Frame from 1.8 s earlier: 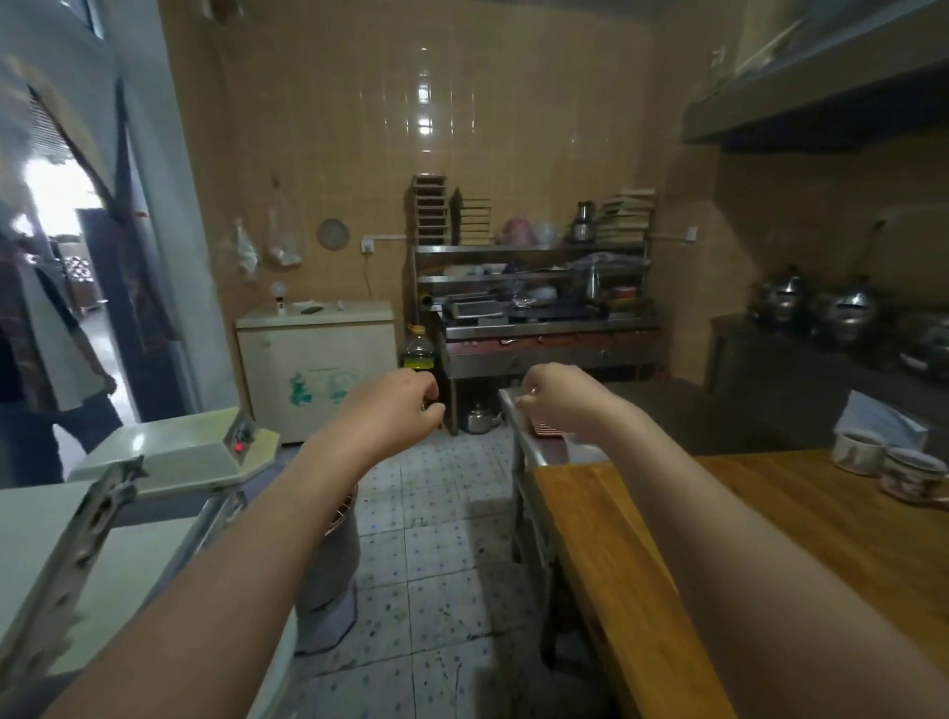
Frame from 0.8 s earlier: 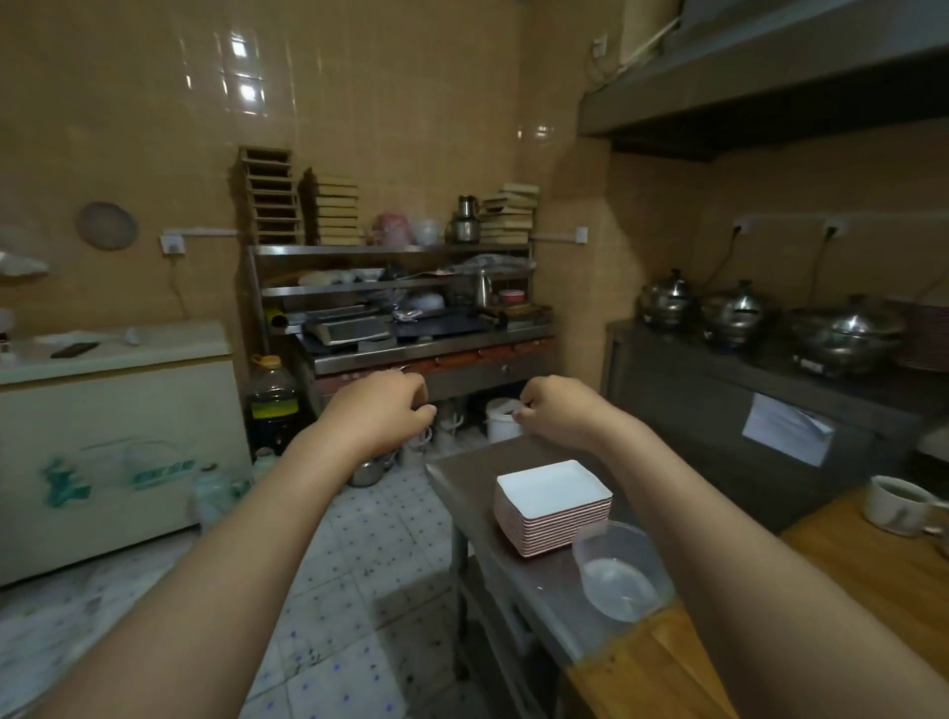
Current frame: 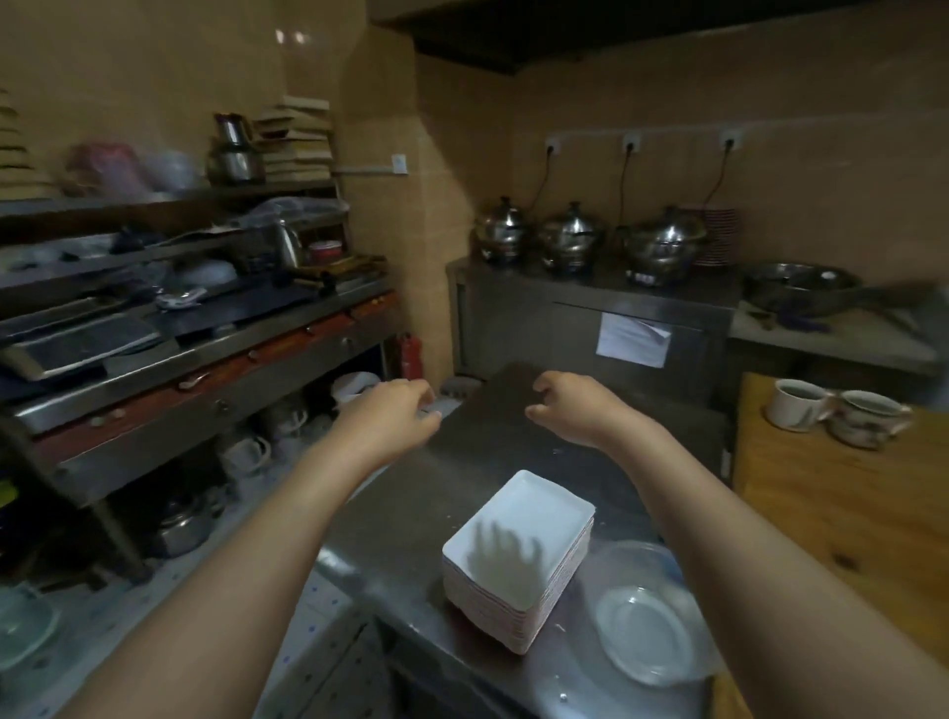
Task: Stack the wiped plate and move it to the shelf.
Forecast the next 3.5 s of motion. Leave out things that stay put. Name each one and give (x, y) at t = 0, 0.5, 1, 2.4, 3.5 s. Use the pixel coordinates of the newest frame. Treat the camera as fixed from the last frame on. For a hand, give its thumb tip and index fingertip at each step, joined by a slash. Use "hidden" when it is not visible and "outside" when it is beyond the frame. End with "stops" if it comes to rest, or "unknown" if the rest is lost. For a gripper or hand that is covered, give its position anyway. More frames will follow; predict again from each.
stack of red-and-white rectangular plates: (519, 556) (519, 556) (518, 552) (529, 575) (572, 466)
left hand: (436, 403)/(432, 395) (464, 436)/(470, 430) (486, 498)/(490, 497) (499, 521)/(514, 512) (530, 416)/(550, 374)
right hand: (524, 405)/(529, 385) (544, 474)/(569, 459) (557, 532)/(562, 562) (538, 550)/(551, 537) (565, 442)/(595, 438)

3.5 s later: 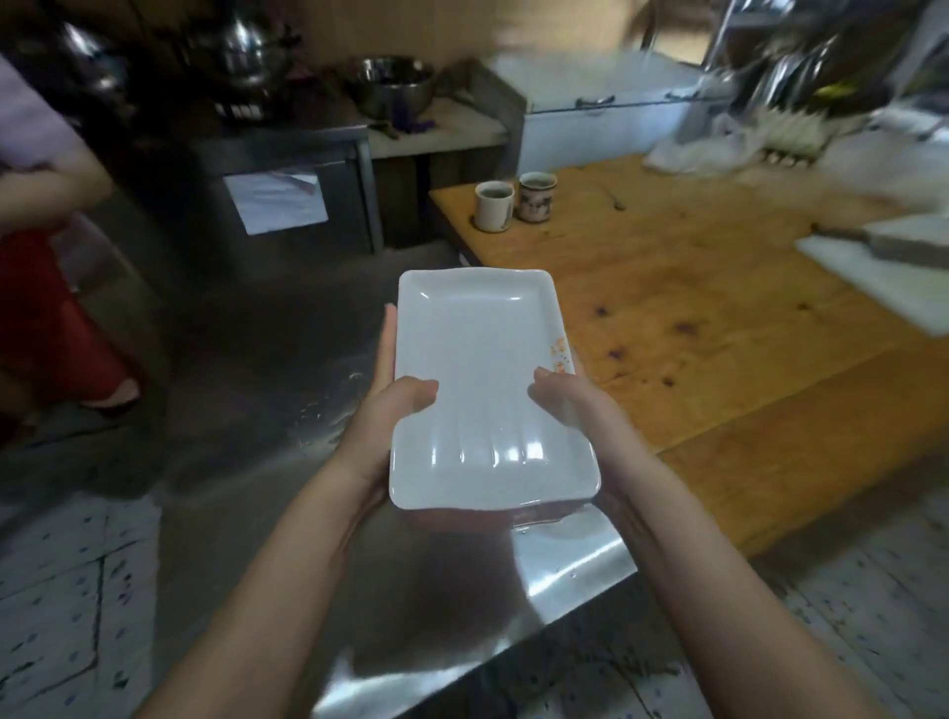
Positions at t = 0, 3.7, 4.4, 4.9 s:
stack of red-and-white rectangular plates: (486, 393) outside outside outside
left hand: (457, 381)/(406, 302) outside outside outside
right hand: (522, 381)/(517, 348) outside outside outside

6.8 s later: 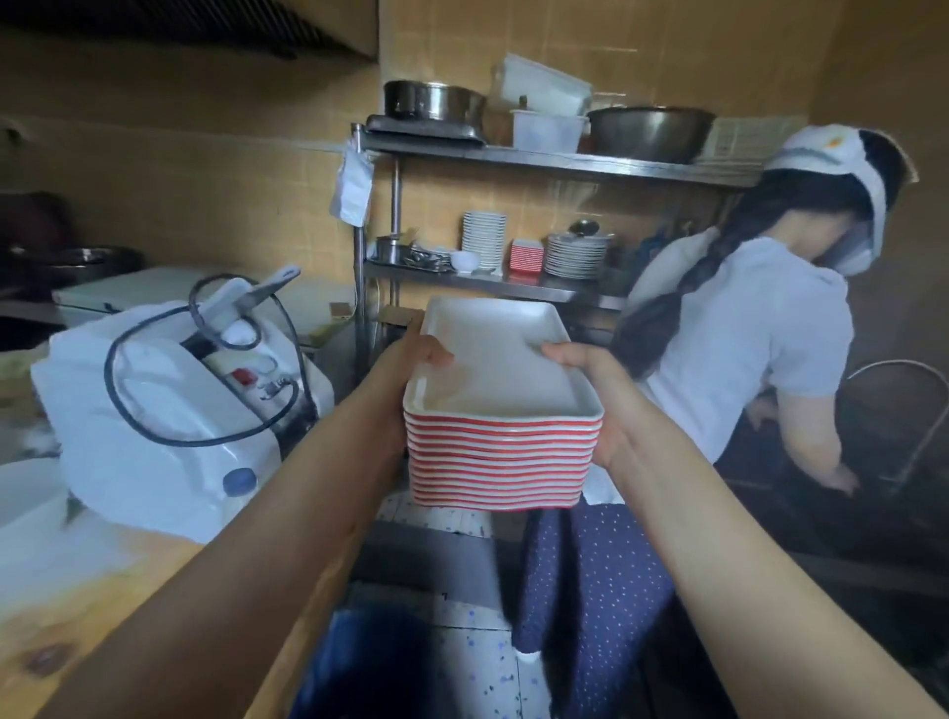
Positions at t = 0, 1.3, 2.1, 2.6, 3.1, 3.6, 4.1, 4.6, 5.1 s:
stack of red-and-white rectangular plates: (500, 400) (488, 296) (478, 285) (459, 261) (454, 263) (453, 263) (444, 261) (446, 244) (476, 243)
left hand: (455, 361)/(464, 324) (464, 275)/(467, 256) (456, 267)/(461, 253) (441, 245)/(438, 234) (438, 247)/(441, 236) (440, 246)/(437, 240) (432, 245)/(435, 235) (434, 229)/(439, 221) (466, 227)/(469, 220)
right hand: (536, 350)/(519, 359) (507, 273)/(500, 274) (494, 263)/(490, 264) (472, 244)/(466, 244) (466, 244)/(460, 245) (462, 244)/(457, 247) (451, 245)/(447, 247) (455, 231)/(450, 233) (484, 230)/(482, 234)

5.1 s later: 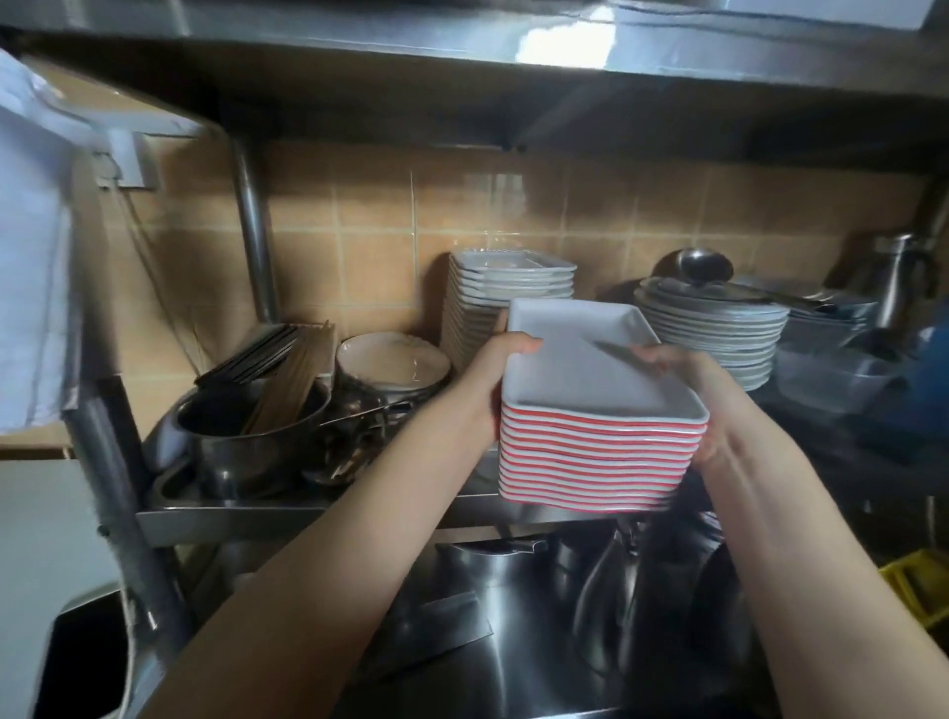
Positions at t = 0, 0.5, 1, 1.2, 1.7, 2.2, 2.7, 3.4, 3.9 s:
stack of red-and-white rectangular plates: (593, 403) (671, 352) (666, 317) (657, 310) (635, 302) (631, 299) (630, 297) (614, 294) (609, 296)
left hand: (540, 345)/(548, 317) (624, 310)/(633, 299) (628, 288)/(635, 277) (622, 283)/(629, 272) (620, 265)/(608, 265) (600, 250)/(612, 271) (627, 296)/(605, 267) (615, 315)/(580, 300) (593, 326)/(572, 310)
right hand: (624, 354)/(608, 364) (707, 304)/(688, 302) (693, 278)/(690, 275) (682, 276)/(679, 277) (654, 273)/(647, 278) (652, 266)/(648, 274) (669, 244)/(633, 277) (629, 327)/(632, 308) (625, 326)/(628, 315)

